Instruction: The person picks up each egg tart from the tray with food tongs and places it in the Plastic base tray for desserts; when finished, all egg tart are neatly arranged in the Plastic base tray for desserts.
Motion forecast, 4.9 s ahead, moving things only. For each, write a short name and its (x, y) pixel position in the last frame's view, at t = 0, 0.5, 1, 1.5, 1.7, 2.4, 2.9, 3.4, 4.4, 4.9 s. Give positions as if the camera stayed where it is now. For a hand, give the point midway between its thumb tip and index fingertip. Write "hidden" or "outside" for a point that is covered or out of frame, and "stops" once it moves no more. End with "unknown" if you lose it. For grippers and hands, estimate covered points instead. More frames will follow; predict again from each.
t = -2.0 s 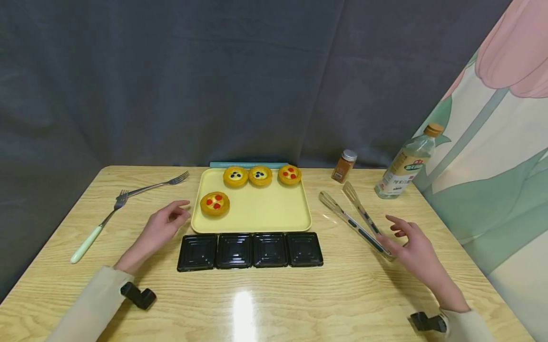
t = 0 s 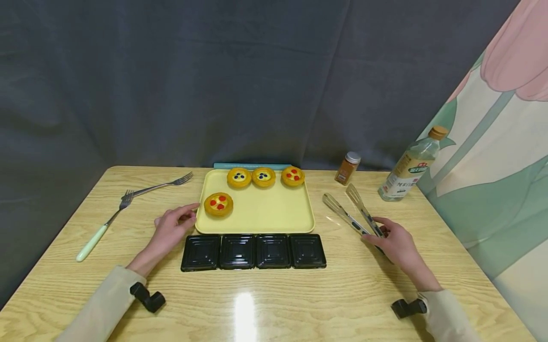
metal food tongs: (360, 219) (359, 216) (351, 212) (338, 207) (334, 204) (321, 195) (316, 192) (314, 190) (316, 193) (320, 198)
right hand: (374, 228) (375, 225) (369, 224) (358, 219) (353, 216) (341, 205) (336, 201) (333, 199) (336, 204) (340, 209)

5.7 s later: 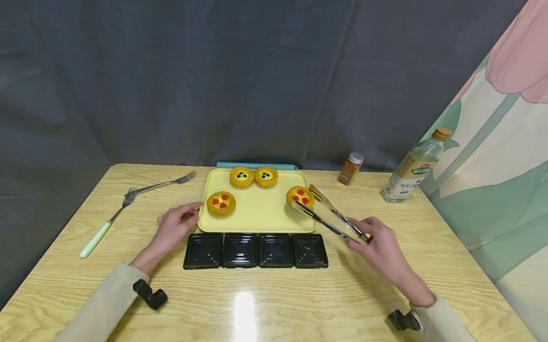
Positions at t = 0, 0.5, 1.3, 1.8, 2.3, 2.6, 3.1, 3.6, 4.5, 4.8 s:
metal food tongs: (333, 218) (340, 234) (350, 258) (351, 265) (353, 265) (351, 262) (342, 244) (329, 223) (304, 196) (299, 191)
egg tart with red berries: (301, 199) (304, 211) (309, 235) (310, 242) stops
right hand: (354, 229) (361, 244) (372, 270) (373, 279) (372, 279) (372, 276) (363, 255) (350, 233) (324, 206) (319, 200)

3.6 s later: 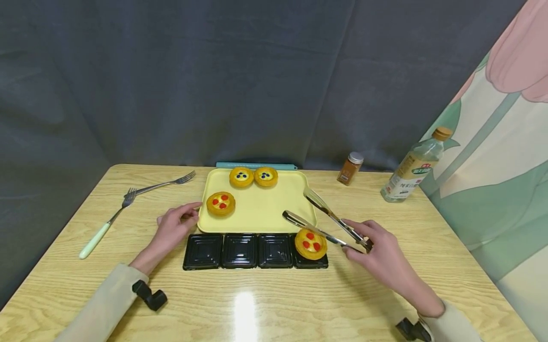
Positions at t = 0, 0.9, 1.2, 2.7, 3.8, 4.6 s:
metal food tongs: (329, 223) (303, 196) (299, 191) (289, 186) (293, 189) (305, 211)
egg tart with blueberries: (266, 177) (266, 177) (266, 177) (266, 177) (268, 180) (271, 196)
right hand: (350, 233) (324, 206) (319, 200) (309, 194) (315, 200) (326, 220)

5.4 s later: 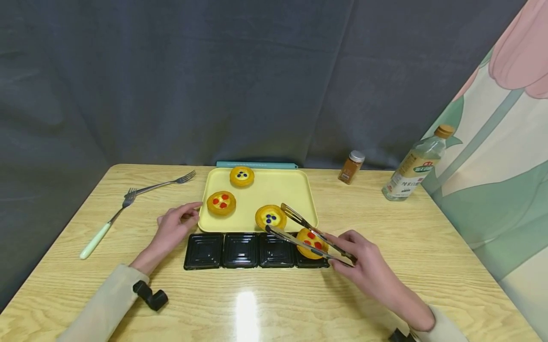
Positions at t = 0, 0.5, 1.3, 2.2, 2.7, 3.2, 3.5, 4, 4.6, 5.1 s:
metal food tongs: (310, 237) (313, 249) (315, 257) (315, 257) (309, 240) (299, 217) (294, 206) (284, 196) (280, 191) (272, 185)
egg tart with blueberries: (271, 219) (272, 231) (274, 239) stops
right hand: (333, 247) (336, 259) (340, 266) (339, 265) (334, 247) (321, 226) (317, 217) (306, 206) (300, 198) (293, 192)

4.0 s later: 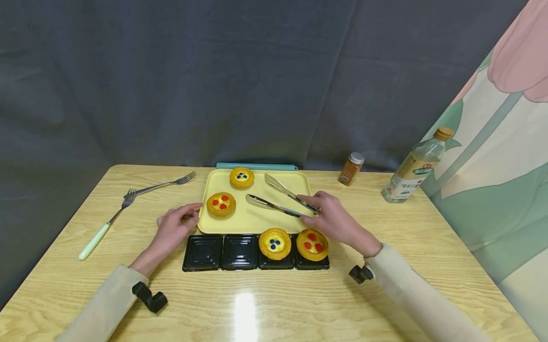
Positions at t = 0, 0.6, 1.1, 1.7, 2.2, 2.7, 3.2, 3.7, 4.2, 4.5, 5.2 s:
metal food tongs: (284, 198) (280, 192) (272, 187) (265, 186) (266, 187) (271, 188) (278, 192) (285, 201) (289, 216) (286, 228) (280, 249)
egg tart with blueberries: (241, 178) (241, 178) (241, 178) (241, 178) (242, 178) (246, 180) (251, 186) (253, 192) (252, 205) (246, 216) (238, 242)
right hand: (306, 207) (300, 199) (293, 193) (285, 192) (285, 192) (290, 195) (299, 201) (306, 210) (311, 227) (311, 237) (306, 254)

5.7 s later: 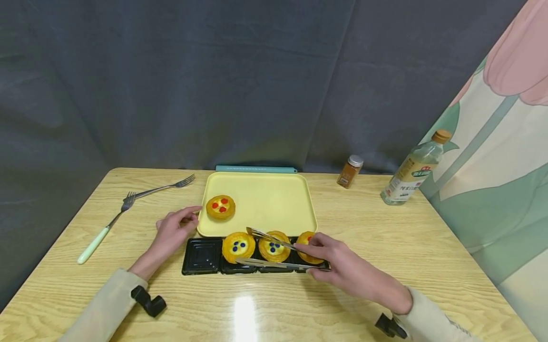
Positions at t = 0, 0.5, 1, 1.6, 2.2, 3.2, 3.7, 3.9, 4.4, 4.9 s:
metal food tongs: (281, 253) (281, 250) (275, 234) (262, 221) (253, 213) (250, 212) (249, 211) (249, 212) (251, 214) (251, 227)
egg tart with red berries: (221, 207) (221, 207) (221, 207) (221, 207) (221, 207) (221, 207) (220, 208) (220, 208) (220, 209) (216, 220)
right hand: (306, 257) (308, 255) (300, 242) (287, 230) (275, 220) (272, 218) (270, 218) (270, 218) (274, 222) (276, 234)

